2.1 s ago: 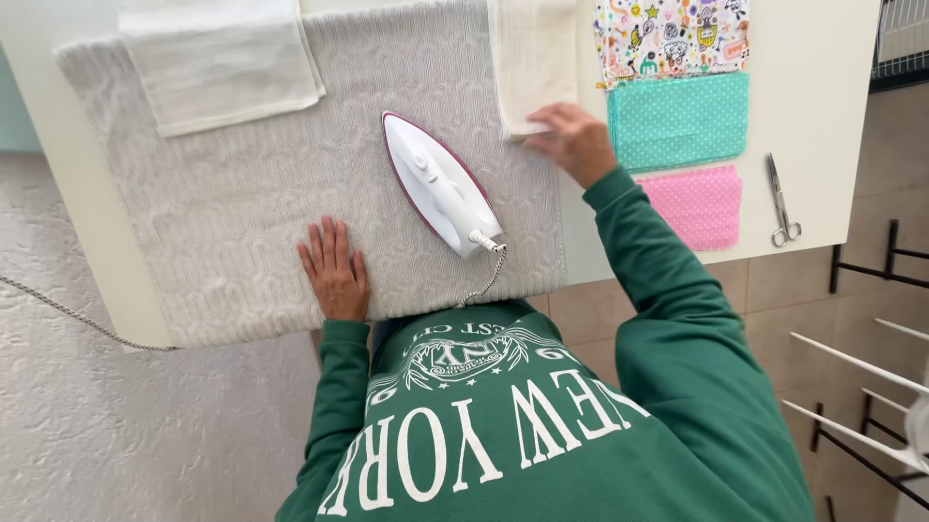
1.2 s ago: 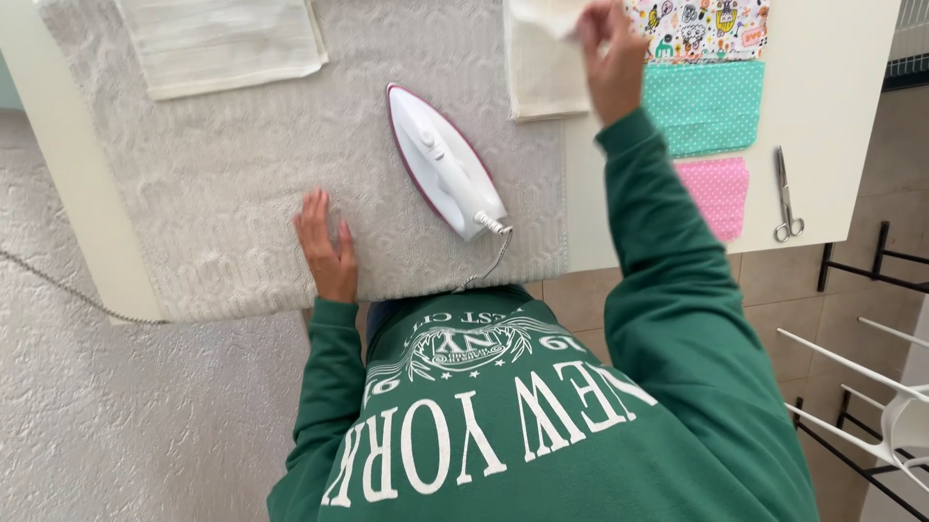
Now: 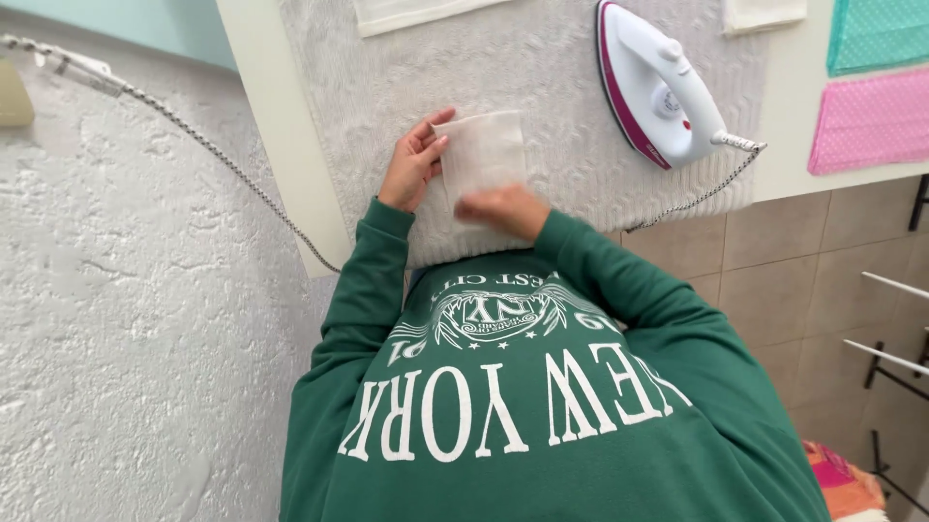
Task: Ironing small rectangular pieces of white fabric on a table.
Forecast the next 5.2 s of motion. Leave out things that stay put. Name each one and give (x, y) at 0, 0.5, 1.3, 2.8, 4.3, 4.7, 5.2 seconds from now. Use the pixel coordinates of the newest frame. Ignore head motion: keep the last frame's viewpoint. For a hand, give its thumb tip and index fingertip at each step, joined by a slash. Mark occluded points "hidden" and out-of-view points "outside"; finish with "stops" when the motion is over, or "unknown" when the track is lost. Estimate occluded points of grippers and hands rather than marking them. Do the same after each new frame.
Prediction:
white and magenta iron: (658, 87) (658, 87) (658, 87) (658, 87) (658, 87) (642, 107) (621, 130)
small white fabric rectangle: (483, 162) (473, 166) (473, 177) (475, 155) (466, 161) stops
left hand: (447, 140)/(448, 110) (410, 118)/(446, 119) (457, 126)/(454, 120) (407, 137)/(404, 127) (514, 123)/(528, 117) (512, 123)/(526, 115) (506, 120)/(521, 113)
right hand: (465, 214)/(461, 207) (441, 139)/(445, 133) (473, 235)/(464, 225) (534, 111)/(538, 106) (631, 74)/(650, 59) (635, 87)/(652, 84) (598, 142)/(634, 119)

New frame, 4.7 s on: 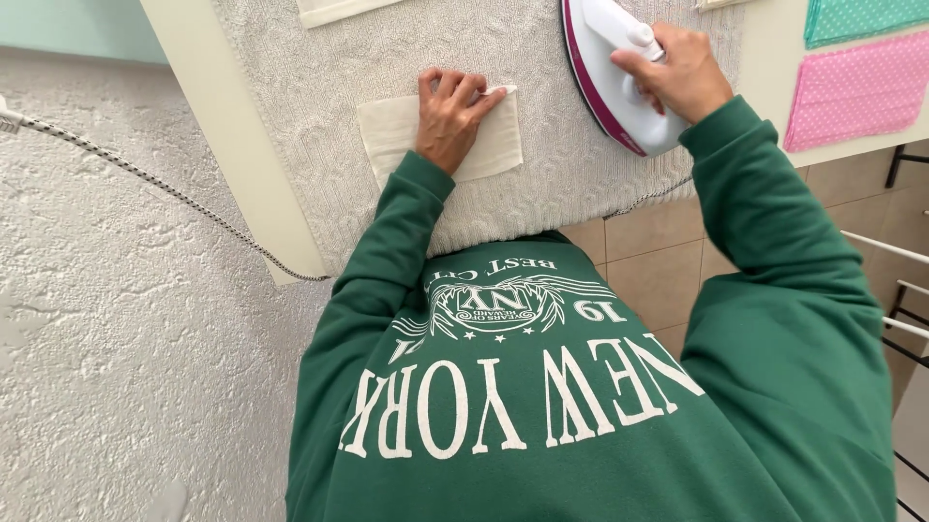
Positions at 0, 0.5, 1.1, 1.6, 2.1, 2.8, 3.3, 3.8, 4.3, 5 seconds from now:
white and magenta iron: (624, 73) (599, 97) (568, 83) (532, 75) (504, 69) (464, 72) (445, 72) (441, 72) (467, 74) (545, 74)
left hand: (487, 97)/(502, 87) (481, 93)/(497, 86) (442, 93)/(439, 85) (379, 101)/(378, 93) (362, 103)/(362, 97) (359, 104)/(360, 96) (338, 114)/(329, 97) (328, 115)/(327, 99) (359, 129)/(351, 88) (366, 130)/(357, 92)
right hand: (617, 53)/(635, 48) (579, 114)/(616, 88) (549, 106)/(582, 75) (517, 100)/(542, 63) (491, 94)/(514, 56) (447, 94)/(470, 55) (426, 94)/(447, 55) (421, 92)/(444, 54) (448, 94)/(473, 60) (526, 87)/(556, 56)

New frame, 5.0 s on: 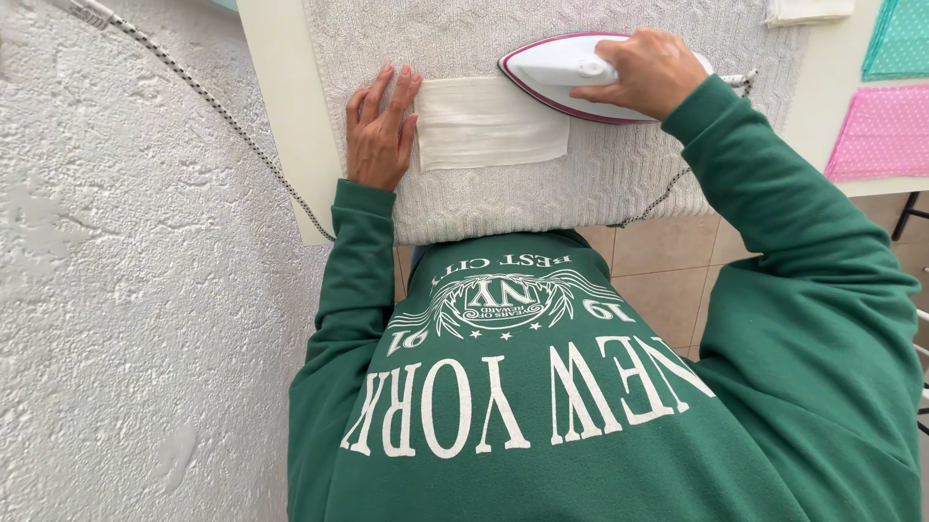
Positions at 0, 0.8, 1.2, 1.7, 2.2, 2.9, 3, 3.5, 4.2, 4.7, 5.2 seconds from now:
white and magenta iron: (599, 77) (661, 62) (603, 83) (527, 76) (484, 74) (507, 72) (526, 75) (606, 86) (679, 86) stops
small white fabric rectangle: (492, 122) (498, 120) (495, 122) (495, 128) (495, 128) (495, 128) (495, 128) (499, 125) (495, 122) (499, 132) (571, 62)
left hand: (412, 112)/(412, 73) (414, 116)/(416, 74) (414, 117)/(415, 77) (390, 109)/(380, 68) (366, 107)/(339, 64) (396, 109)/(388, 69) (410, 118)/(414, 78) (416, 117)/(418, 77) (554, 89)/(558, 61) (560, 103)/(557, 91) outside
right hand: (577, 88)/(612, 60) (637, 66)/(686, 45) (582, 95)/(619, 69) (500, 93)/(532, 62) (454, 84)/(483, 52) (479, 87)/(509, 58) (496, 88)/(528, 61) (585, 84)/(624, 67) (677, 70)/(736, 47) (602, 178)/(627, 150) (552, 155)/(549, 126)

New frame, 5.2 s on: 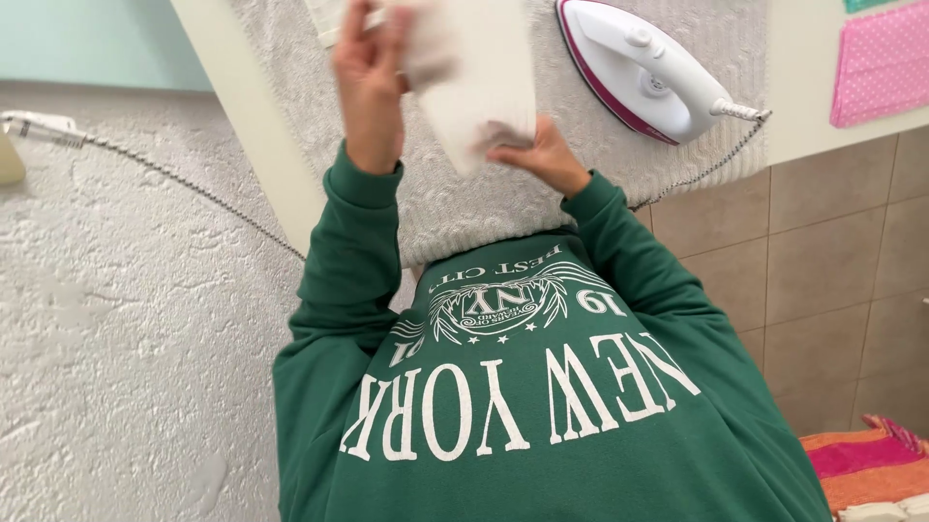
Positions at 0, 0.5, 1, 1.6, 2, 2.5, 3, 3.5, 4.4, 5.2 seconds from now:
white and magenta iron: (642, 70) (642, 70) (642, 70) (642, 70) (642, 70) (642, 70) (642, 70) (642, 70) (591, 71) (558, 61)
small white fabric rectangle: (472, 73) (394, 103) (427, 130) (420, 132) (417, 129) (418, 125) (416, 125) (420, 126) (427, 125) (438, 121)
left hand: (400, 27)/outside (348, 155)/(346, 141) (363, 170)/(366, 157) (343, 120)/(339, 115) (336, 116)/(334, 111) (485, 125)/(466, 73) (481, 120)/(465, 75) (481, 119)/(466, 75) (429, 106)/(443, 64) (411, 91)/(412, 80)
right hand: (497, 159)/(490, 132) (466, 120)/(477, 94) (497, 143)/(504, 100) (475, 73)/(472, 54) (478, 74)/(480, 72) (477, 73)/(473, 71) (472, 74)/(468, 72) (569, 19)/outside (553, 89)/(585, 54) (521, 79)/(555, 44)

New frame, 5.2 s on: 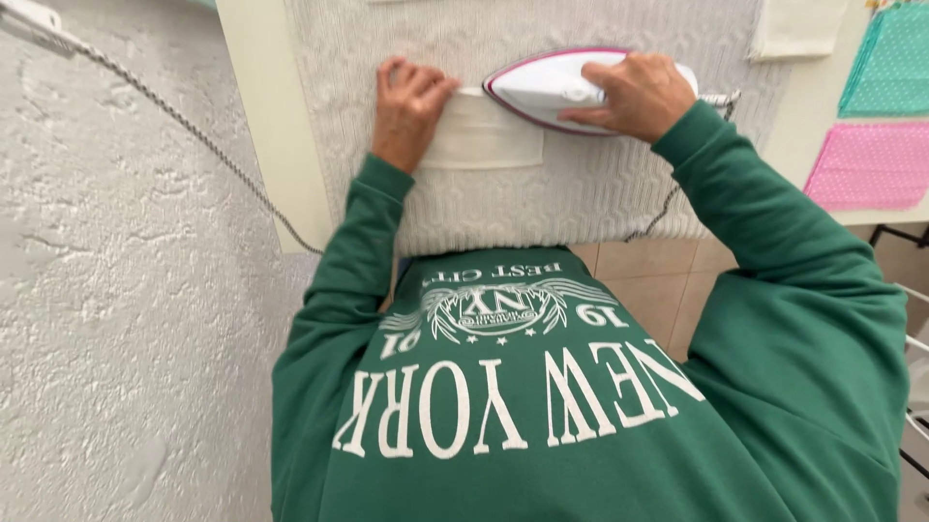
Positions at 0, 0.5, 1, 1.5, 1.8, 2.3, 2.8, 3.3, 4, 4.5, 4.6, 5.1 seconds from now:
white and magenta iron: (585, 93) (568, 84) (558, 78) (551, 76) (533, 74) (508, 73) (489, 68) (485, 69) (563, 72) (606, 78) (615, 79) (646, 82)
small white fabric rectangle: (467, 128) (477, 126) (485, 121) (489, 120) stops
left hand: (449, 92)/(455, 82) (439, 92)/(449, 81) (411, 90)/(415, 74) (411, 88)/(416, 83) (412, 89)/(418, 80) (378, 86)/(385, 66) (364, 101)/(371, 57) (366, 109)/(373, 60) (390, 116)/(421, 79) stops
right hand: (564, 109)/(605, 84) (549, 104)/(583, 74) (537, 99)/(570, 68) (531, 96)/(564, 67) (512, 95)/(544, 64) (485, 95)/(515, 60) (464, 91)/(490, 53) (461, 92)/(486, 54) (543, 89)/(576, 58) (594, 84)/(632, 56) (602, 83)/(639, 58) (629, 73)/(673, 50)

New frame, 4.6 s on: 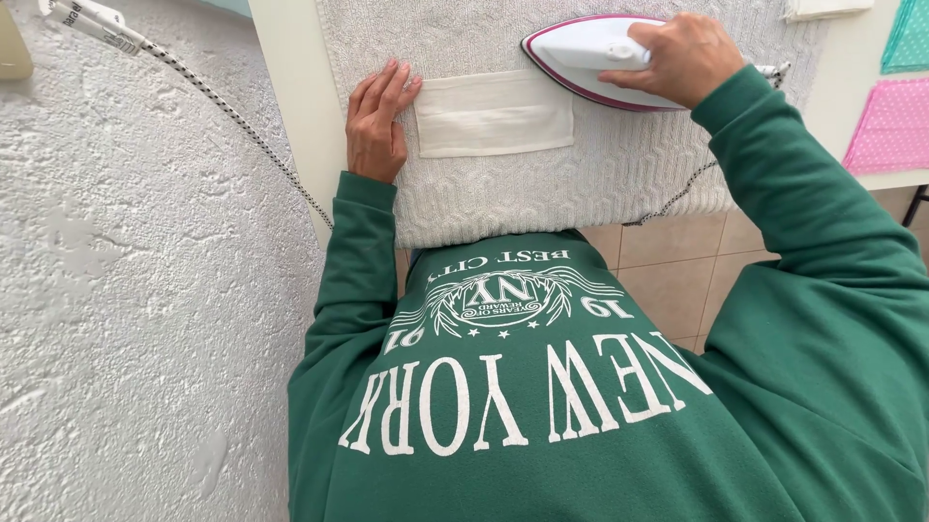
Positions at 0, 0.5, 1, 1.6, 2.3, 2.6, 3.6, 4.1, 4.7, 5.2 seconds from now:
white and magenta iron: (624, 61) (657, 63) (569, 68) (497, 72) (622, 81) (675, 101) (653, 102) stops
small white fabric rectangle: (493, 113) (493, 110) (492, 113) (492, 122) (491, 114) (493, 117) (518, 70) outside outside outside
left hand: (388, 117)/(413, 73) (387, 116)/(412, 73) (381, 116)/(402, 70) (371, 118)/(359, 55) (423, 95)/(413, 77) (427, 99)/(412, 84) (457, 53)/(442, 10) outside outside outside
right hand: (607, 69)/(646, 40) (635, 57)/(681, 29) (545, 87)/(584, 57) (468, 98)/(497, 59) (602, 84)/(645, 62) (660, 105)/(701, 81) (579, 66)/(574, 52) outside outside outside

